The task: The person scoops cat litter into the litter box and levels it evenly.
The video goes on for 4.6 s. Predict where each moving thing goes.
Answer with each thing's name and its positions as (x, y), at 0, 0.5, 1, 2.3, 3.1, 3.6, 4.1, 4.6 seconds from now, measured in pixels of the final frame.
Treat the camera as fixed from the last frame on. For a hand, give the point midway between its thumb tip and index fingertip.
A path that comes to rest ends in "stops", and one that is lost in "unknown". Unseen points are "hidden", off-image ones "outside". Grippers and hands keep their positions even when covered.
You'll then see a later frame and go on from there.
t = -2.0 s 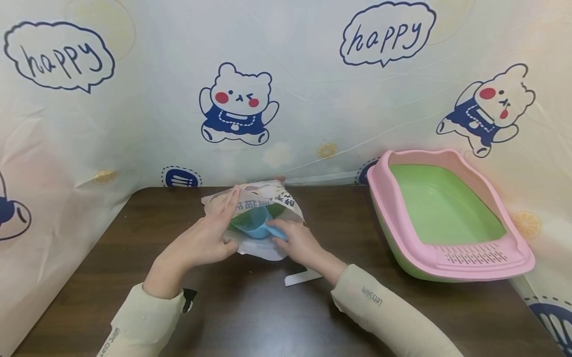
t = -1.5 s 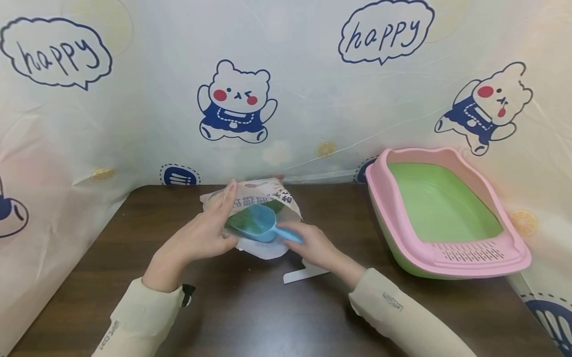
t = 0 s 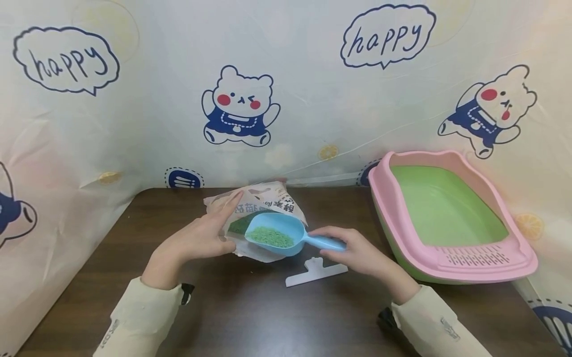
blue plastic scoop: (286, 235) (294, 235) (310, 222) (393, 193) (434, 187) (447, 188) (449, 194) (448, 200)
right hand: (306, 244) (318, 244) (335, 234) (419, 213) (455, 207) (465, 204) (463, 206) (461, 208)

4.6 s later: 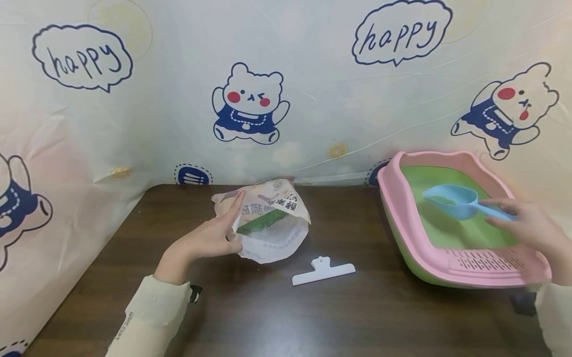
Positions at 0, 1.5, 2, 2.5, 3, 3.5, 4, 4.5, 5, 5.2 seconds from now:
blue plastic scoop: (461, 202) (471, 211) (473, 212) (476, 212) (473, 204) (459, 193) (419, 197) (376, 208) (348, 220) (337, 225)
right hand: (474, 210) (485, 216) (487, 217) (493, 217) (494, 213) (483, 210) (442, 214) (399, 223) (370, 234) (361, 238)

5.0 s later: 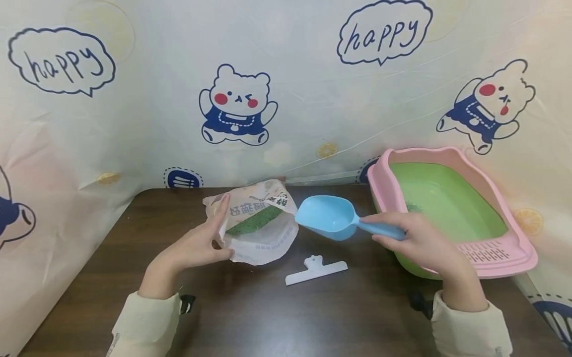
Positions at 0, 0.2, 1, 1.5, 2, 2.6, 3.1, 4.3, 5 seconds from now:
blue plastic scoop: (337, 218) (327, 224) (294, 238) (287, 236) (282, 233) (277, 232) (272, 235) (260, 228) (253, 227)
right hand: (359, 231) (351, 235) (311, 245) (300, 242) (290, 240) (281, 241) (275, 238) (262, 235) (256, 232)

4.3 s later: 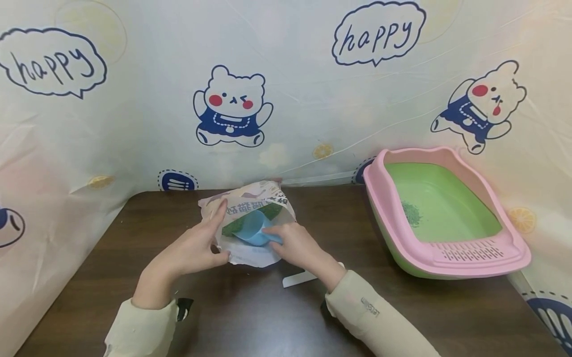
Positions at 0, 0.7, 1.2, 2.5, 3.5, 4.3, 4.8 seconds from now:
blue plastic scoop: (256, 230) (249, 229) (250, 230) (264, 234) (274, 235) (283, 237) (290, 235)
right hand: (258, 237) (252, 234) (257, 235) (281, 241) (294, 244) (307, 245) (316, 243)

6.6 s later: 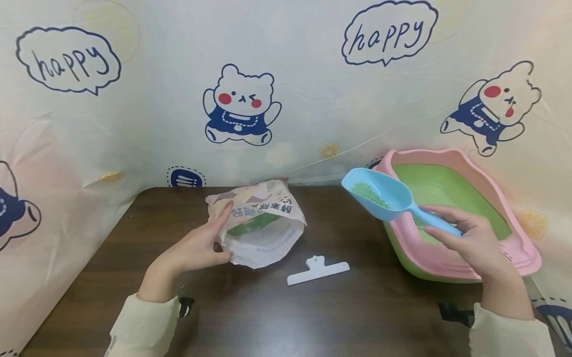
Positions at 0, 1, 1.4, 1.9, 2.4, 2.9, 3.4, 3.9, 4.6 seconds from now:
blue plastic scoop: (390, 196) (443, 188) (450, 189) (455, 195) (450, 199) (444, 204) (448, 207) (454, 211) (459, 212)
right hand: (417, 219) (468, 215) (473, 214) (476, 218) (466, 217) (459, 218) (463, 217) (466, 218) (470, 217)

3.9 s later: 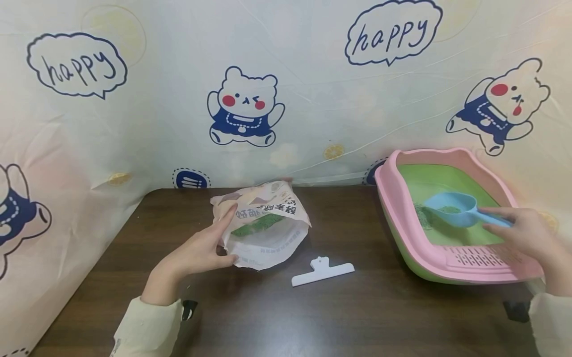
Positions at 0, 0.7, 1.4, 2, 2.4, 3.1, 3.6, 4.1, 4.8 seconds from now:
blue plastic scoop: (460, 211) (465, 212) (470, 213) (475, 214) (478, 214) (476, 212) (471, 211) (462, 195) (413, 195)
right hand: (473, 219) (477, 217) (484, 218) (489, 218) (493, 217) (495, 218) (489, 221) (480, 213) (437, 213)

